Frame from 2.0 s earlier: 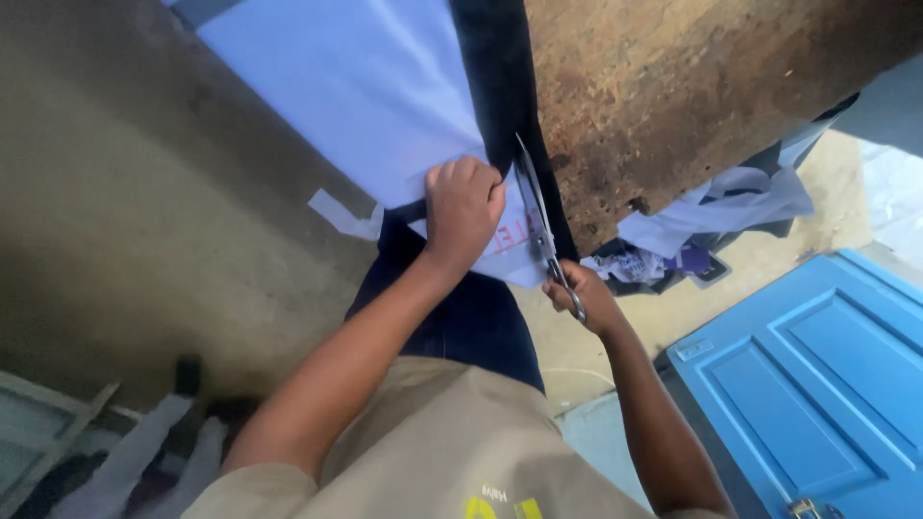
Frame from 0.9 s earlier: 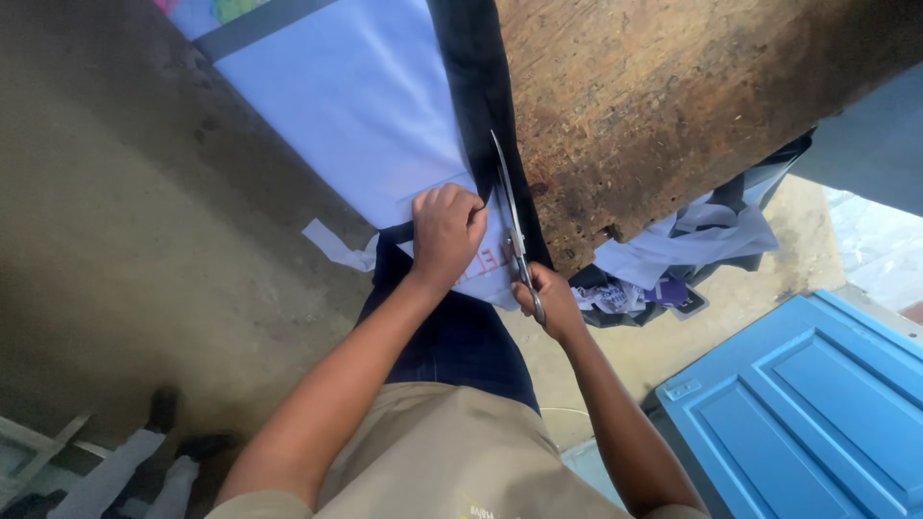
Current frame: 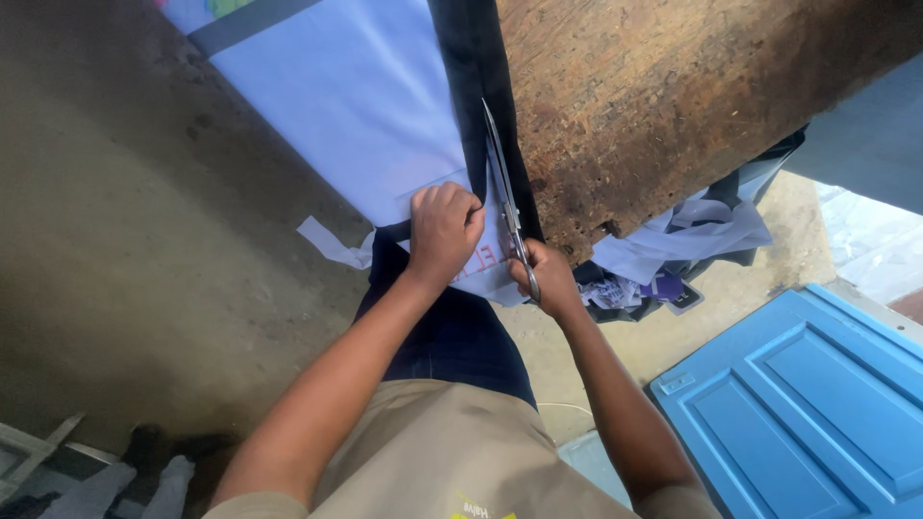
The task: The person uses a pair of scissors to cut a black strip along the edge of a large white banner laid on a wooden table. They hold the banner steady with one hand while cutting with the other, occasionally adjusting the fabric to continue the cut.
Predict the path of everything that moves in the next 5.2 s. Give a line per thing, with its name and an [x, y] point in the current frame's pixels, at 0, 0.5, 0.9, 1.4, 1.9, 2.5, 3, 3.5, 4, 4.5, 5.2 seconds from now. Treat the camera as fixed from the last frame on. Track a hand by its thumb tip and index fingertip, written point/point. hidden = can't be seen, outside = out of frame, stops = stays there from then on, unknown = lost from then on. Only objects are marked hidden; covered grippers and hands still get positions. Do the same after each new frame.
large metal scissors: [511, 212] [504, 192] [500, 172] [495, 153] [493, 138] [487, 111] [486, 96] [478, 72] [473, 47] [467, 16] outside
white printed banner with black edge: [375, 115] [374, 109] [370, 107] [368, 103] [365, 97] [351, 70] [345, 51] [341, 46] [341, 46] [337, 42] [335, 35]
left hand: [482, 209]/[475, 210] [480, 208]/[473, 210] [477, 209]/[471, 211] [477, 210]/[470, 211] [473, 211]/[467, 212] [471, 213]/[463, 212] [470, 215]/[463, 214] [469, 216]/[462, 215] [467, 219]/[462, 220] stops
right hand: [507, 262]/[519, 270] [500, 247]/[512, 256] [497, 230]/[505, 239] [494, 213]/[503, 220] [490, 201]/[500, 207] [487, 176]/[498, 183] [483, 161]/[495, 168] [480, 142]/[488, 149] [478, 121]/[485, 128] [474, 95]/[479, 100] [464, 60]/[473, 66]

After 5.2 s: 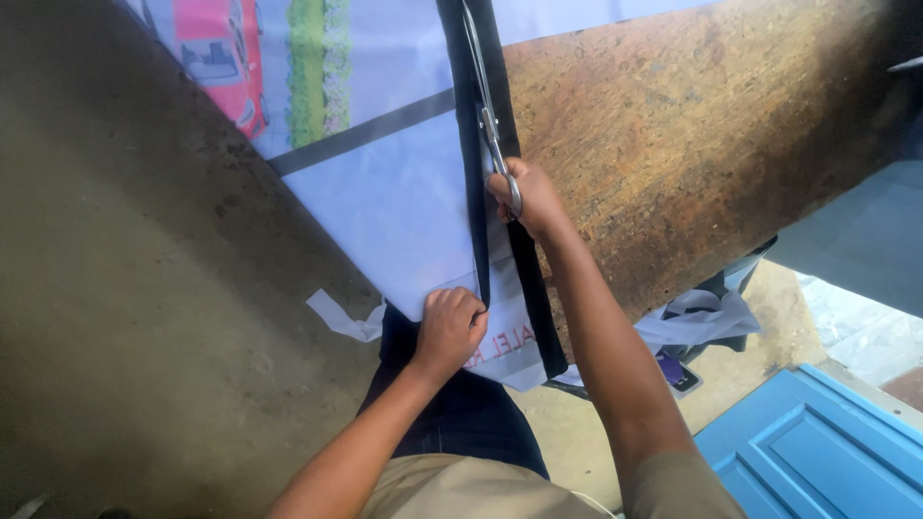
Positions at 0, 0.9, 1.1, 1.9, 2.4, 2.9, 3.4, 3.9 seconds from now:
large metal scissors: [489, 123] [482, 77] [480, 77] [476, 50] [471, 25] [469, 7] [473, 4] [551, 159]
white printed banner with black edge: [382, 156] [380, 143] [379, 140] [380, 131] [375, 126] [371, 120] [374, 123] [386, 133]
left hand: [485, 310]/[480, 311] [485, 312]/[480, 313] [485, 312]/[480, 313] [483, 314]/[480, 315] [483, 316]/[480, 319] [483, 318]/[479, 319] [466, 314]/[462, 315] [246, 255]/[227, 250]
right hand: [489, 178]/[496, 183] [480, 136]/[490, 141] [479, 138]/[489, 142] [478, 117]/[485, 122] [473, 95]/[480, 99] [472, 78]/[481, 82] [489, 86]/[500, 92] [523, 207]/[551, 220]

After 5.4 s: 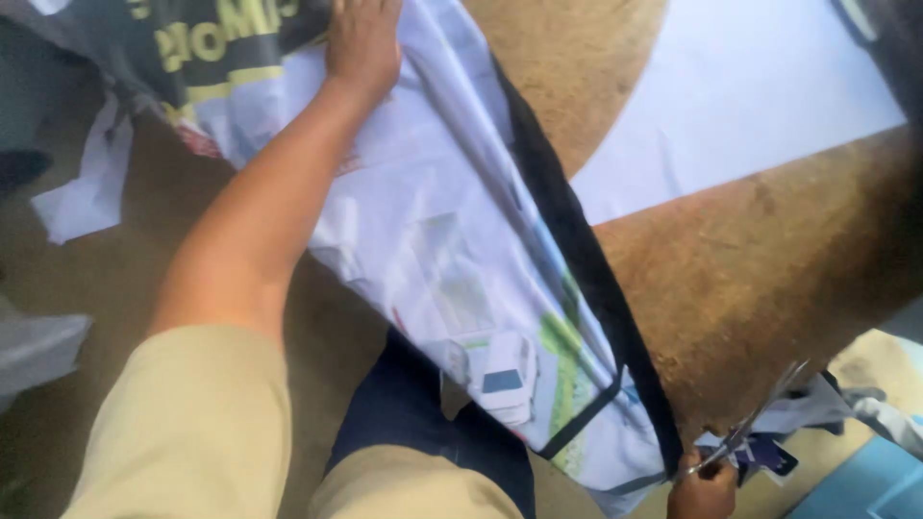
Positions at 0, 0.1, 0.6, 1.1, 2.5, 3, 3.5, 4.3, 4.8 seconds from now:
large metal scissors: [747, 424] [723, 385] [744, 287] [719, 311] stops
white printed banner with black edge: [447, 231] [419, 215] [403, 199] [342, 116] [292, 129] [388, 141] [357, 63] [401, 180] [449, 282]
left hand: [378, 37]/outside [357, 35]/[359, 17] [286, 153]/[279, 149] outside outside unknown
right hand: [693, 453]/[704, 459] [681, 415]/[692, 426] [690, 324]/[709, 343] [580, 288]/[609, 281] [588, 308]/[594, 311] [585, 289]/[586, 295] [593, 314]/[602, 315] [633, 475]/[646, 474] [683, 352]/[710, 345]

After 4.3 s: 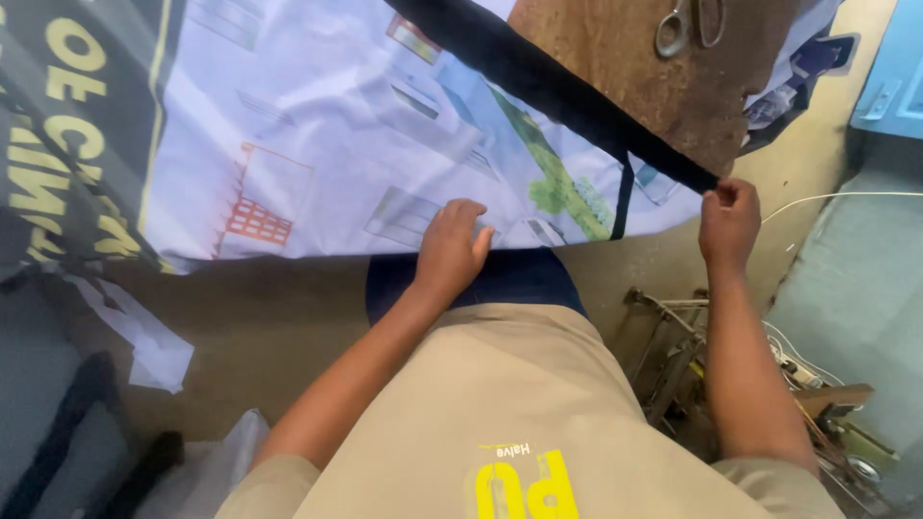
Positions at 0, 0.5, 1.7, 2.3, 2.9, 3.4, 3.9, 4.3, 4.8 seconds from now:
large metal scissors: [689, 17] [689, 17] [703, 197] [678, 182] [665, 174] [660, 171] [646, 160] [631, 149] [621, 142]
white printed banner with black edge: [332, 144] [448, 187] [498, 189] [506, 190] [503, 188] [506, 188] [488, 184] [481, 186] [472, 183]
left hand: [491, 231]/[486, 210] [644, 178]/[624, 166] [631, 170]/[627, 175] [632, 169]/[628, 175] [634, 171]/[628, 177] [637, 176]/[630, 180] [638, 178]/[631, 181] stops
right hand: [715, 195]/[725, 185] [694, 54]/[717, 24] [738, 234]/[735, 224] [694, 218]/[706, 212] [687, 211]/[695, 207] [682, 208]/[692, 203] [670, 198]/[679, 192] [658, 187]/[664, 181] [643, 178]/[650, 173]

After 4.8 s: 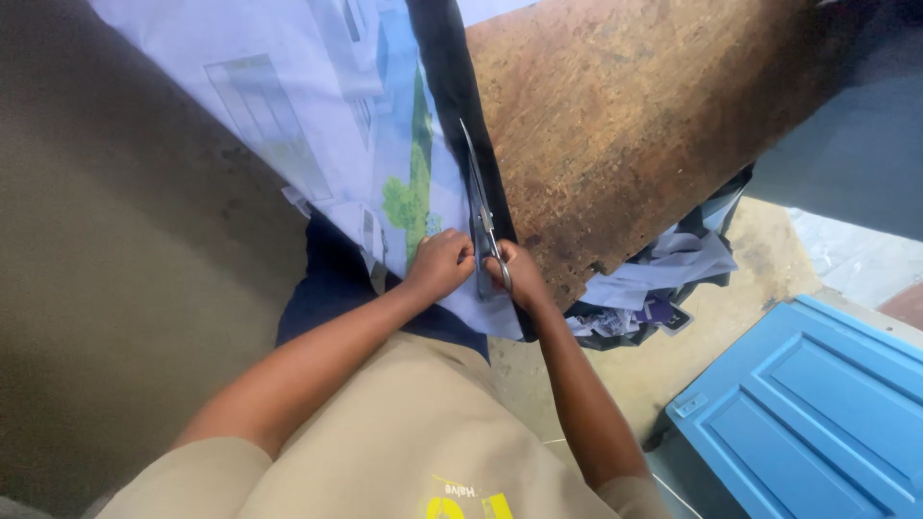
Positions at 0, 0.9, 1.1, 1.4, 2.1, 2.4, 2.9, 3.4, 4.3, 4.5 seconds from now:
large metal scissors: [486, 216] [480, 191] [474, 172] [471, 167] [466, 144] [461, 122] [455, 98] [451, 75] [445, 45] [437, 13]
white printed banner with black edge: [339, 130] [338, 129] [334, 129] [335, 129] [330, 126] [330, 121] [325, 114] [322, 107] [316, 98] [314, 94]
left hand: [472, 256]/[465, 256] [469, 260]/[461, 260] [468, 261]/[460, 260] [467, 263]/[460, 262] [464, 266]/[458, 264] [464, 266]/[457, 266] [462, 267]/[456, 267] stops
right hand: [481, 260]/[490, 262] [477, 240]/[486, 242] [475, 224]/[482, 225] [474, 219]/[481, 222] [467, 196]/[475, 199] [463, 176]/[468, 177] [456, 154]/[462, 156] [452, 133]/[459, 137] [448, 100]/[456, 103] [440, 74]/[448, 77]

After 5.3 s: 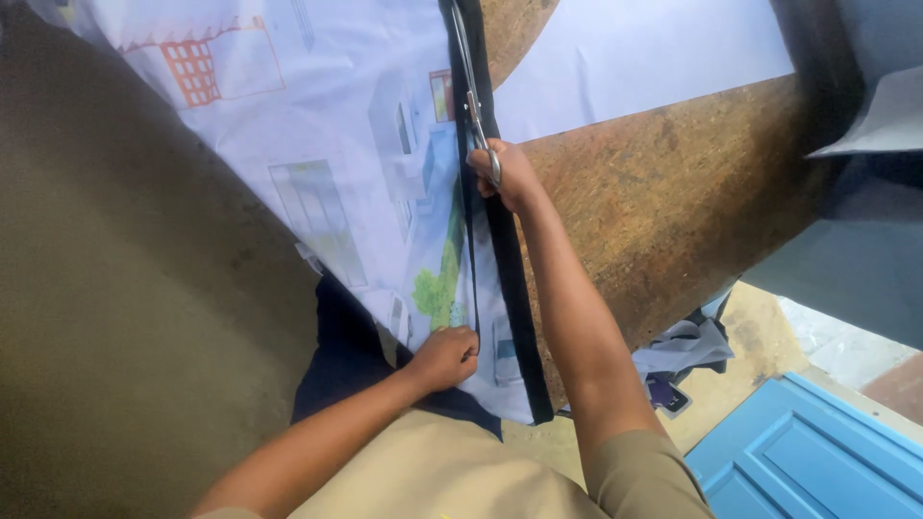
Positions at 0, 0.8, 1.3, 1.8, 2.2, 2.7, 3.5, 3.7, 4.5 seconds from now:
large metal scissors: [473, 104] [468, 59] [464, 60] [473, 59] [473, 66] [470, 62] [464, 46] [462, 56] [459, 22]
white printed banner with black edge: [349, 173] [351, 155] [342, 135] outside [276, 20] outside outside outside outside
left hand: [477, 359]/[468, 357] [476, 360]/[468, 359] [364, 243]/[364, 245] outside [431, 3]/[424, 8] outside outside outside outside
right hand: [470, 157]/[478, 163] [464, 114]/[474, 126] [461, 117]/[470, 128] [465, 111]/[475, 122] [463, 115]/[475, 122] [466, 104]/[473, 108] [457, 94]/[464, 101] [455, 106]/[460, 111] [453, 73]/[462, 80]

